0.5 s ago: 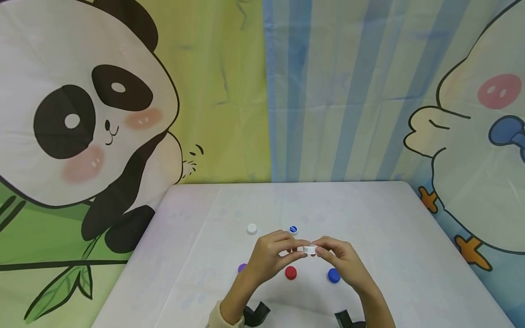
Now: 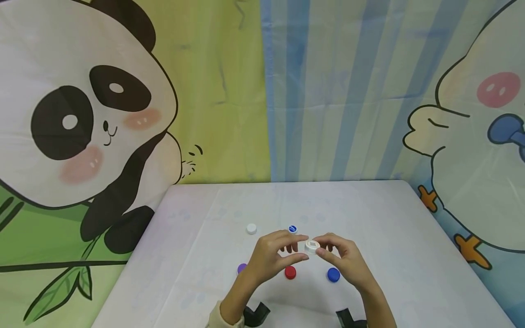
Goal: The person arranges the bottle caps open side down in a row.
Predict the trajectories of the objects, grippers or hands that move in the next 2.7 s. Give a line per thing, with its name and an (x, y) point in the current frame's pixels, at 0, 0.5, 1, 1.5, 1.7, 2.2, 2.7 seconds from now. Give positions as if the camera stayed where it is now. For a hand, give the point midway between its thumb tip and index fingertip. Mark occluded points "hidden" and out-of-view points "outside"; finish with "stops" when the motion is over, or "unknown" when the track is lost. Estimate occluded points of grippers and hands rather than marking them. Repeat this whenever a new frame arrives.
white bottle cap: (312, 245) (311, 246) (313, 244) (321, 230) (326, 225) (328, 225) (329, 232)
left hand: (306, 250) (306, 250) (309, 247) (318, 232) (323, 227) (325, 227) (327, 235)
right hand: (314, 248) (312, 249) (314, 247) (323, 233) (328, 228) (329, 227) (331, 234)

